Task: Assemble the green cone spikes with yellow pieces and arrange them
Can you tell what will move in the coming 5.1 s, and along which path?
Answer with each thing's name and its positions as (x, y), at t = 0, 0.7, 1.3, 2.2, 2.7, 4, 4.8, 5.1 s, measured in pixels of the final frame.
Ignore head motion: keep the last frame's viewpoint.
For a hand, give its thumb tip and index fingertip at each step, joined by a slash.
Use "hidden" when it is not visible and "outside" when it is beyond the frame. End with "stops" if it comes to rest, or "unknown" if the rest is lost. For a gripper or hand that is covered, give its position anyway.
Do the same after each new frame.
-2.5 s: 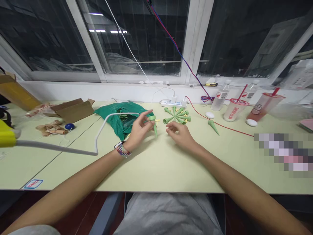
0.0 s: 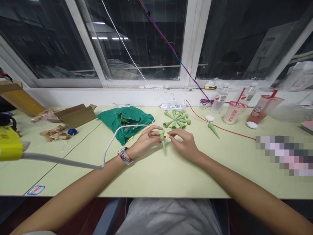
left hand: (164, 137)/(163, 130) (164, 138)/(163, 129) (165, 138)/(164, 130) (165, 138)/(165, 130) (164, 137)/(164, 130) (167, 140)/(167, 143) (168, 139)/(161, 143) (170, 139)/(161, 142)
right hand: (171, 136)/(168, 135) (169, 135)/(170, 134) (169, 135)/(171, 138) (171, 132)/(171, 140) (171, 132)/(171, 140) (168, 136)/(173, 143) (168, 141)/(171, 144) (169, 138)/(174, 144)

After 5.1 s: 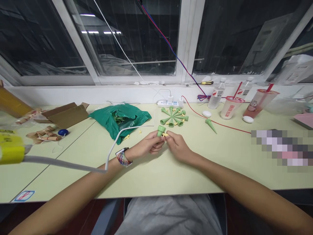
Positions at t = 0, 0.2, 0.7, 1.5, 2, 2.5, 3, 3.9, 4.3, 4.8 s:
green cone spike: (160, 133) (159, 133) (161, 135) (160, 134) (159, 133) (159, 133) (158, 131) (159, 129) (158, 129) (165, 122)
left hand: (167, 137)/(158, 141) (165, 137)/(158, 141) (164, 140)/(156, 145) (165, 139)/(159, 143) (164, 137)/(158, 141) (164, 137)/(161, 141) (163, 135)/(156, 142) (161, 133)/(157, 142) (159, 132)/(154, 142) (156, 127)/(161, 134)
right hand: (166, 136)/(172, 142) (165, 137)/(170, 142) (165, 138)/(168, 142) (165, 136)/(168, 141) (163, 134)/(168, 143) (163, 133)/(168, 142) (163, 133)/(169, 142) (163, 132)/(166, 139) (166, 129)/(157, 124) (170, 124)/(172, 118)

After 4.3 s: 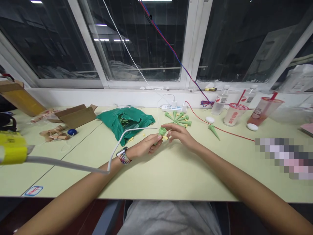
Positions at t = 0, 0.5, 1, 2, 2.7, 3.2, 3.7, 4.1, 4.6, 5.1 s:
green cone spike: (162, 133) (168, 126) (168, 110) (162, 124) (163, 124) (165, 123) stops
green cone spike: (214, 131) (214, 131) (214, 131) hidden hidden hidden hidden hidden (212, 127) (193, 133)
left hand: (162, 135)/(157, 145) (160, 130)/(164, 138) (160, 131)/(164, 130) (163, 135)/(166, 134) (165, 137)/(167, 137) (165, 137)/(168, 138) (165, 137)/(167, 138) (165, 137)/(168, 138) (165, 138)/(167, 141) (167, 139)/(168, 141)
right hand: (169, 133)/(161, 127) (174, 128)/(176, 122) (169, 113)/(166, 108) (163, 127)/(163, 122) (160, 126)/(161, 122) (161, 126)/(164, 121) (162, 125)/(165, 121) (164, 119)/(168, 117) (210, 127)/(213, 125) (192, 131)/(192, 129)

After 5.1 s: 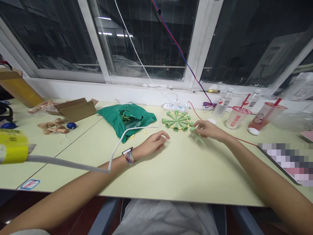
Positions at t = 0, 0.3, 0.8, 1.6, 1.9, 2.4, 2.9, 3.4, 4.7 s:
green cone spike: (197, 134) (168, 141) (138, 124) (142, 126) (151, 133) (156, 140) (155, 139) (155, 139) (158, 140)
small yellow plastic valve: (145, 133) (145, 133) (147, 141) (148, 152) (168, 136) (165, 135) stops
left hand: (168, 138)/(170, 140) (168, 134)/(168, 135) (140, 114)/(146, 115) (146, 116)/(151, 117) (157, 123)/(158, 127) (164, 129)/(161, 136) (162, 128)/(159, 138) (162, 129)/(159, 137) (163, 127)/(160, 132)
right hand: (194, 132)/(194, 129) (166, 137)/(166, 130) (142, 144)/(141, 142) (150, 151)/(148, 154) (168, 138)/(166, 138) (168, 137)/(165, 136) (167, 138)/(164, 136) (168, 138)/(162, 139) (164, 135)/(166, 135)

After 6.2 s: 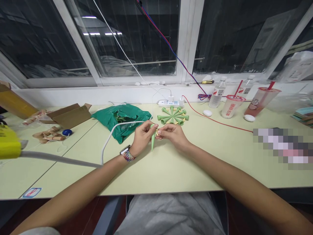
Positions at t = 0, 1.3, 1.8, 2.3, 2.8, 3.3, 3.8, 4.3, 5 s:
green cone spike: (153, 138) (145, 121) (156, 133) (160, 136) (158, 136) (159, 138) (160, 138) (161, 139) (161, 141)
small yellow plastic valve: (157, 133) (149, 119) (160, 130) (164, 134) (162, 133) (162, 135) (163, 135) (164, 135) (164, 137)
left hand: (158, 125)/(155, 130) (149, 120)/(148, 114) (161, 131)/(161, 124) (165, 136)/(164, 128) (164, 135)/(163, 127) (164, 136)/(163, 128) (165, 137)/(165, 129) (165, 138)/(165, 130) (165, 140)/(167, 132)
right hand: (157, 132)/(160, 132) (160, 137)/(157, 138) (169, 133)/(166, 131) (167, 130)/(166, 136) (168, 130)/(168, 135) (167, 134)/(168, 134) (166, 135)/(170, 141) (167, 137)/(170, 141) (166, 135)/(171, 144)

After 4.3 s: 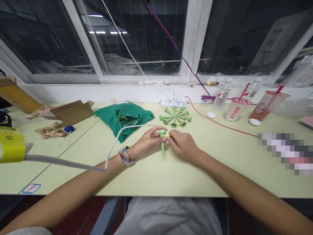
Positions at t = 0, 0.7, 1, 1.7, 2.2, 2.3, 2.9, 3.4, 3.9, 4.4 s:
green cone spike: (162, 140) (163, 142) (163, 144) (162, 143) (162, 133) (163, 136) (162, 138) (162, 134) (163, 136) (165, 137)
left hand: (167, 139)/(167, 130) (167, 141)/(169, 133) (168, 143)/(169, 134) (167, 143)/(168, 136) (168, 139)/(167, 131) (167, 139)/(168, 131) (169, 138)/(165, 129) (168, 139)/(166, 130) (166, 136)/(162, 132) (168, 137)/(160, 135)
right hand: (169, 138)/(171, 142) (168, 136)/(173, 145) (169, 139)/(172, 144) (167, 138)/(169, 144) (165, 129)/(171, 140) (165, 129)/(173, 140) (168, 133)/(172, 141) (166, 130)/(173, 138) (166, 132)/(170, 139) (167, 133)/(173, 140)

